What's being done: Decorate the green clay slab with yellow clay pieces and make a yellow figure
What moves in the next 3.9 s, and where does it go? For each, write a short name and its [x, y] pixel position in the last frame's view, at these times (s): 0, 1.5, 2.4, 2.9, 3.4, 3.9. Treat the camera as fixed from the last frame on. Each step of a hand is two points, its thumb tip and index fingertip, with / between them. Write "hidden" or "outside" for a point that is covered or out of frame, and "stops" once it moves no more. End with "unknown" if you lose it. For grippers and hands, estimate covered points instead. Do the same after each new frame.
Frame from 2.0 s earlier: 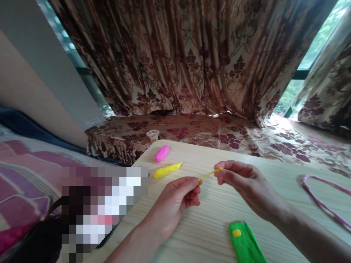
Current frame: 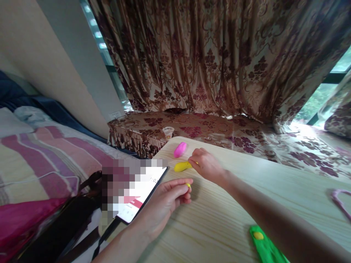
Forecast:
small yellow clay piece: [189, 186] [288, 199] [279, 188] [275, 183] hidden hidden
left hand: [189, 185]/[194, 182] [285, 195]/[294, 201] [253, 168]/[275, 171] [254, 169]/[275, 172] [255, 171]/[280, 177] [253, 170]/[278, 174]

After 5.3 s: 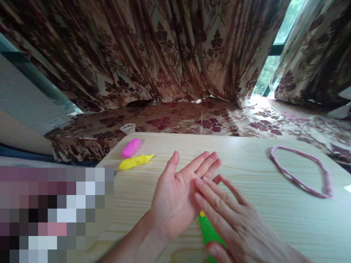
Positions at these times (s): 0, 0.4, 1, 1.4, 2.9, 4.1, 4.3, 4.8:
small yellow clay piece: hidden hidden [225, 196] [230, 193] [232, 199] [232, 196] [230, 197] [232, 199]
left hand: [185, 158]/[212, 156] [186, 159]/[213, 158] [204, 168]/[228, 171] [225, 188]/[230, 187] [229, 194]/[233, 196] [229, 191]/[235, 198] [228, 195]/[234, 201] [229, 195]/[235, 205]
right hand: [205, 236]/[192, 192] [203, 239]/[190, 196] [232, 199]/[221, 189] [236, 199]/[229, 192] [236, 204]/[231, 198] [235, 203]/[230, 195] [233, 207]/[228, 193] [234, 207]/[229, 198]

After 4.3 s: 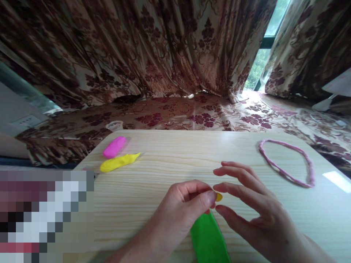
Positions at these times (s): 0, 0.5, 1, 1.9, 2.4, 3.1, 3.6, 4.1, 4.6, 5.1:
right hand: [221, 206]/[215, 192] [223, 206]/[217, 198] [223, 204]/[216, 199] [222, 207]/[215, 195] [225, 203]/[219, 197] [226, 203]/[220, 193] [224, 203]/[217, 197] [224, 204]/[216, 196] [223, 205]/[214, 194] [225, 199]/[222, 200]

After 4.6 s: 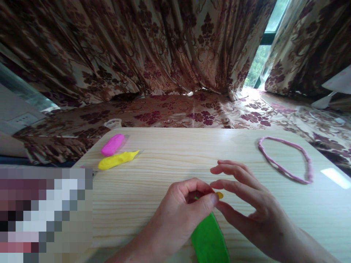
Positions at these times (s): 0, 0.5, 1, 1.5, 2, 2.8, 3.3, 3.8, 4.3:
small yellow clay piece: [219, 195] [217, 193] [216, 189] [217, 192] stops
left hand: [217, 195]/[220, 198] [216, 196]/[217, 195] [216, 191]/[219, 197] [216, 189]/[218, 205] [215, 190]/[218, 207] [214, 188]/[220, 207] [216, 191]/[218, 204] [217, 197]/[219, 199] [212, 195]/[219, 198]
right hand: [221, 202]/[212, 191] [224, 196]/[221, 196] [222, 199]/[214, 187] [223, 199]/[215, 189] [221, 200]/[215, 190] [222, 199]/[213, 188] [220, 203]/[214, 187] [225, 195]/[221, 195] [224, 196]/[219, 195]

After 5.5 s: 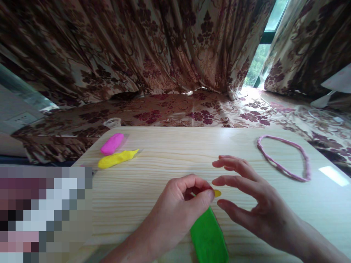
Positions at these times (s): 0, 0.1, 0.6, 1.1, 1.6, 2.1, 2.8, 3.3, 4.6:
left hand: [212, 192]/[216, 199] [214, 194]/[217, 201] [215, 194]/[219, 203] [211, 185]/[213, 210] [215, 191]/[215, 213] [214, 191]/[219, 196] [214, 192]/[218, 193] [215, 194]/[218, 203] [216, 194]/[219, 199]
right hand: [223, 203]/[216, 189] [223, 202]/[215, 194] [223, 202]/[217, 197] [223, 201]/[217, 198] [222, 201]/[216, 197] [224, 193]/[220, 195] [223, 192]/[220, 196] [224, 199]/[219, 196] [223, 198]/[220, 195]

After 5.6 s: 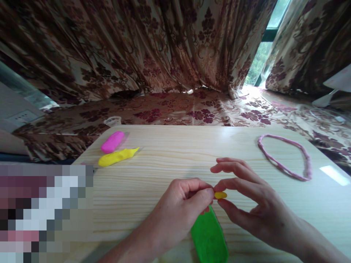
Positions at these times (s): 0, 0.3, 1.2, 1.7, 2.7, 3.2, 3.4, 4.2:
small yellow clay piece: [220, 195] [221, 196] [221, 195] [220, 189] [215, 187] [214, 185] [215, 186] [217, 190]
left hand: [213, 191]/[216, 212] [213, 192]/[215, 214] [217, 194]/[218, 211] [219, 191]/[220, 196] [217, 189]/[221, 192] [215, 185]/[220, 188] [215, 186]/[220, 190] [218, 195]/[219, 197]
right hand: [224, 201]/[218, 197] [224, 200]/[219, 197] [222, 199]/[217, 195] [228, 195]/[223, 194] [230, 197]/[210, 183] [230, 198]/[210, 180] [230, 196]/[209, 182] [227, 194]/[222, 191]

